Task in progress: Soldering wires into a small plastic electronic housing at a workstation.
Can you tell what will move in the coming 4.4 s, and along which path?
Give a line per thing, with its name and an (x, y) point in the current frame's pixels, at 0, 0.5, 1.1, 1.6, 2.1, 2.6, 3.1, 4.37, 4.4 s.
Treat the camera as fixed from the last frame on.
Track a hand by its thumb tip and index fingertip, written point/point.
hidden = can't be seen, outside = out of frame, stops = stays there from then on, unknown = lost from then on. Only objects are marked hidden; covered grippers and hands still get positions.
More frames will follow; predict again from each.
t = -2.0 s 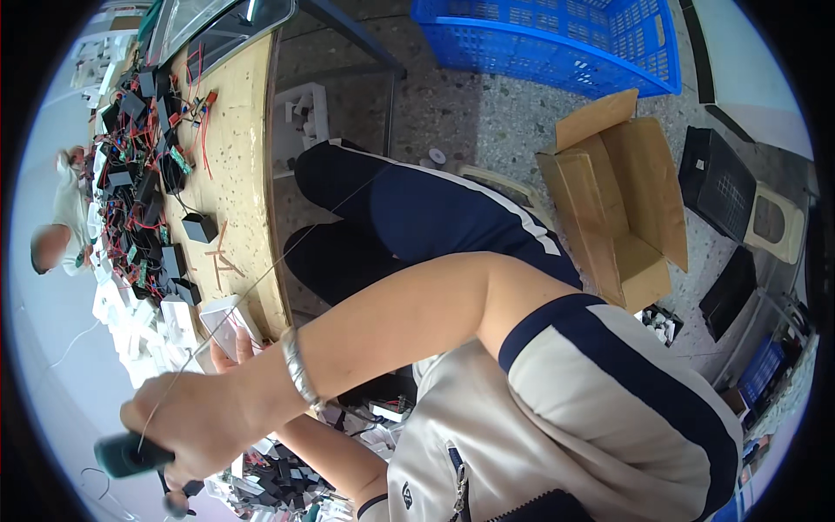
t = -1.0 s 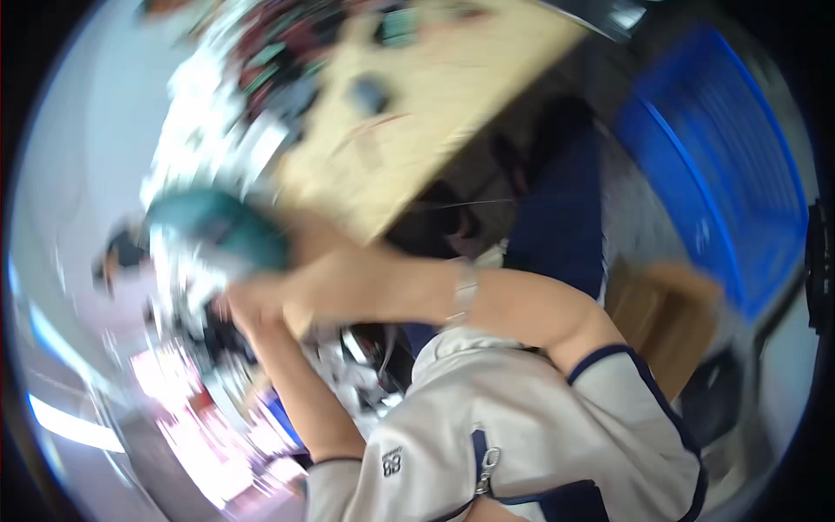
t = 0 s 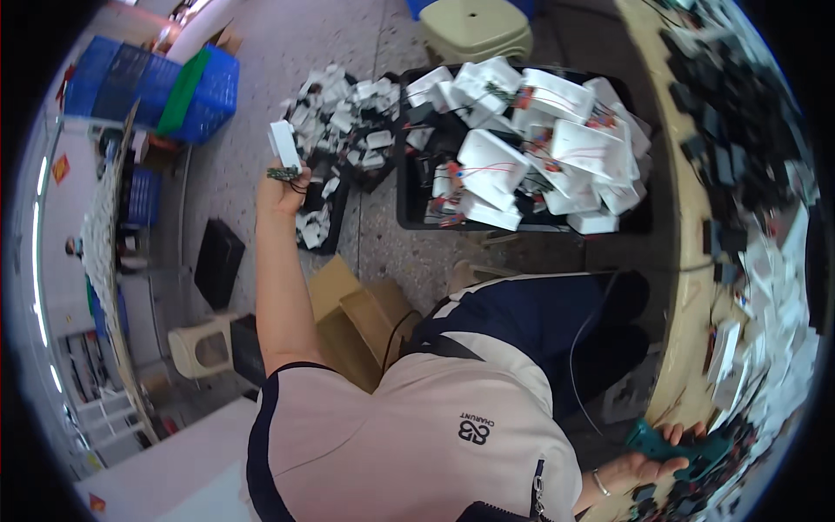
green soldering gun: (691, 453) (704, 430) (698, 432) (702, 428) (698, 427) (696, 434) (693, 440) (682, 440) (684, 439)
white wired plastic housing: (283, 146) (353, 271) hidden hidden (379, 282) stops
open cardboard box: (359, 326) (359, 326) (353, 337) (347, 320) (363, 269) (371, 263) (374, 271) (403, 249) (403, 249)
left hand: (286, 151)/(291, 150) (339, 277)/(344, 276) (355, 316)/(359, 324) (360, 288)/(358, 290) (435, 276)/(436, 270) (435, 276)/(437, 266) (422, 256)/(424, 245) (506, 215)/(503, 206) (506, 214)/(503, 205)
right hand: (680, 466)/(702, 430) (689, 449)/(712, 407) (687, 449)/(710, 408) (687, 447)/(710, 407) (680, 446)/(706, 406) (679, 450)/(702, 410) (676, 456)/(698, 414) (664, 453)/(684, 415) (664, 453)/(684, 415)

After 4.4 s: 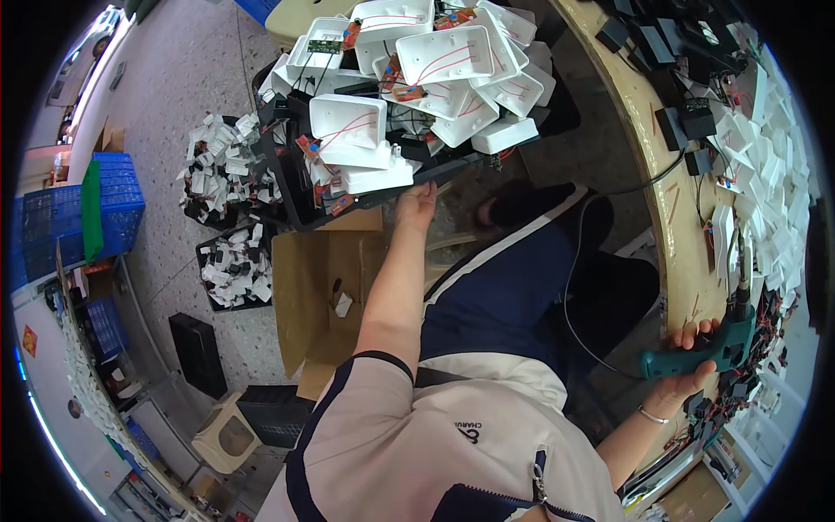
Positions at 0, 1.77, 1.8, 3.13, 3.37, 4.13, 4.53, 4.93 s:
open cardboard box: (331, 298) (331, 298) (331, 298) (342, 255) (349, 246) (384, 218) (393, 214) (397, 218)
black crate of white housings: (411, 111) (375, 79) stops
beige plastic stool: hidden (392, 145) (395, 142) (412, 142) stops
left hand: (425, 185)/(418, 176) (388, 166)/(364, 156) (388, 177)/(360, 167) (374, 324)/(383, 302) (390, 302)/(406, 280) (477, 229)/(482, 227) (477, 236)/(481, 235) (490, 260)/(491, 250)

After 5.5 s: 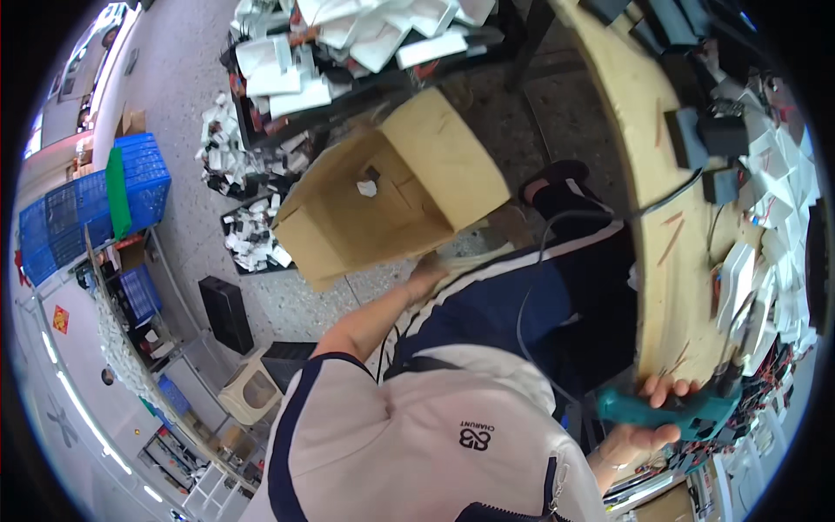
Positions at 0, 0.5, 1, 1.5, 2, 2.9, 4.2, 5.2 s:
green soldering gun: (698, 412) (699, 399) (692, 407) (690, 412) (695, 408) (701, 414) (666, 454) (623, 501)
open cardboard box: (385, 193) (385, 193) (385, 193) (421, 214) (429, 204) (430, 209) (470, 227) (470, 227)
beige plastic seat stool: (463, 261) (450, 253) (450, 262) (451, 272) (452, 285) (452, 285) hidden hidden
white wired plastic housing: (736, 281) (736, 281) (736, 281) (736, 281) (736, 281) (736, 281) (736, 281) (756, 305)
left hand: (447, 267)/(438, 250) (457, 257)/(458, 260) (439, 281)/(436, 275) (381, 213)/(375, 187) (378, 169)/(383, 150) (456, 261)/(459, 241) (474, 257)/(477, 249) (736, 273)/(763, 252)
right hand: (669, 446)/(695, 382) (671, 422)/(695, 358) (661, 431)/(694, 367) (664, 429)/(697, 364) (667, 428)/(699, 364) (669, 441)/(704, 377) (633, 471)/(677, 416) (603, 507)/(639, 477)

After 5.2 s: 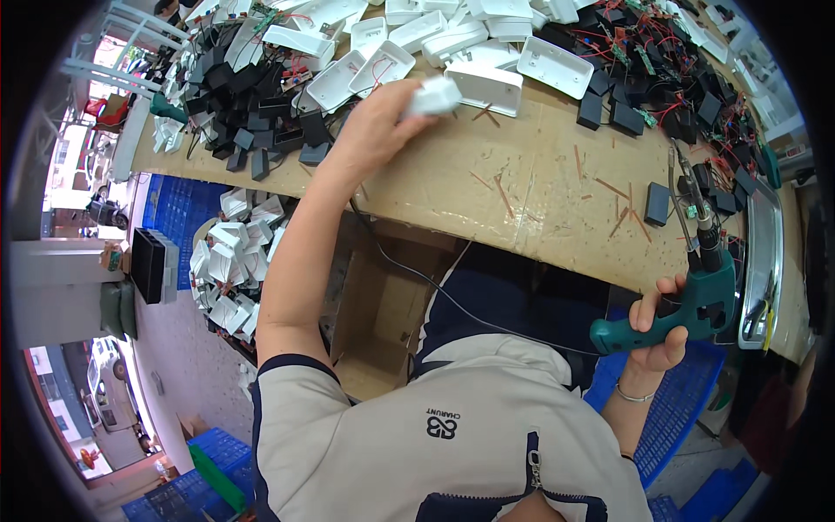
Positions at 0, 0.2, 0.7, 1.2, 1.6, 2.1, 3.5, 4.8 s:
green soldering gun: (698, 305) (693, 296) (684, 276) (666, 276) (673, 282) (691, 293) (714, 358) (690, 281)
white wired plastic housing: (433, 98) (346, 79) (177, 225) (382, 303) (394, 302) stops
white plastic housing shell: (484, 87) (484, 87) (484, 87) (484, 87) (484, 87) (497, 82) (583, 199) (583, 199)
black battery with wired circuit board: hidden hidden hidden hidden hidden hidden (718, 197) (543, 134)
left hand: (425, 116)/(418, 81) (339, 77)/(357, 70) (180, 229)/(193, 202) (387, 306)/(384, 303) (341, 259)/(348, 260) (473, 76)/(488, 66) (698, 201)/(701, 196) (512, 138)/(551, 102)
right hand: (681, 340)/(678, 269) (676, 335)/(671, 264) (668, 317)/(656, 246) (651, 319)/(642, 250) (660, 323)/(651, 253) (674, 334)/(669, 262) (698, 379)/(708, 328) (682, 314)/(673, 251)

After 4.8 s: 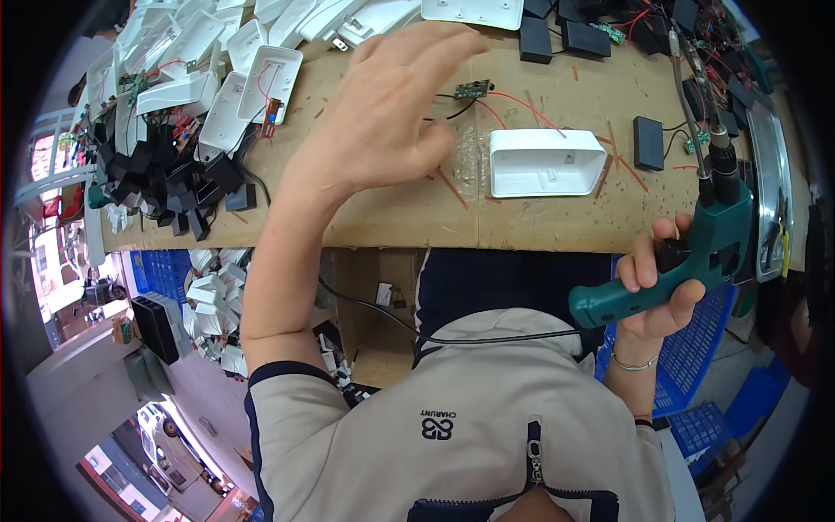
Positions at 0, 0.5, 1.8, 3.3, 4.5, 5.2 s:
green soldering gun: (705, 248) (697, 236) (706, 320) (676, 314) (679, 295) (678, 298)
white plastic housing shell: (545, 163) (545, 163) (565, 148) (570, 139) stops
black battery with wired circuit board: (470, 90) (438, 87) (424, 207) stops
left hand: (430, 107)/(469, 44) (436, 102)/(436, 87) (560, 186)/(558, 178) (559, 155)/(559, 148) (568, 161)/(568, 154) (568, 161)/(566, 155)
right hand: (698, 295)/(679, 206) (691, 279)/(666, 191) (669, 348)/(687, 272) (642, 346)/(655, 283) (643, 329)/(651, 280) (643, 331)/(650, 283)

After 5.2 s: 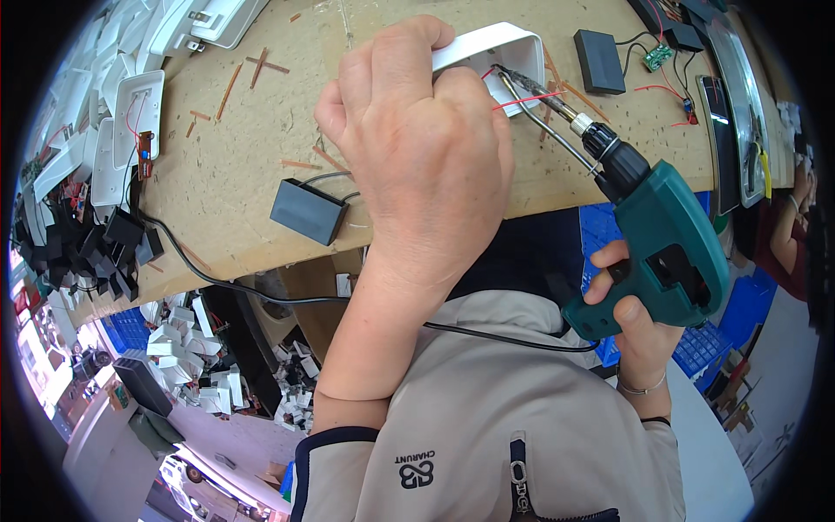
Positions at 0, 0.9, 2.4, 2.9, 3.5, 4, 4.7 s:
green soldering gun: (665, 249) (666, 258) (693, 300) (676, 283) (669, 248) (668, 233) (670, 242)
right hand: (629, 302)/(625, 232) (629, 312)/(631, 223) (662, 350)/(657, 248) (640, 338)/(632, 238) (633, 303)/(629, 212) (632, 290)/(629, 204) (621, 296)/(627, 219)

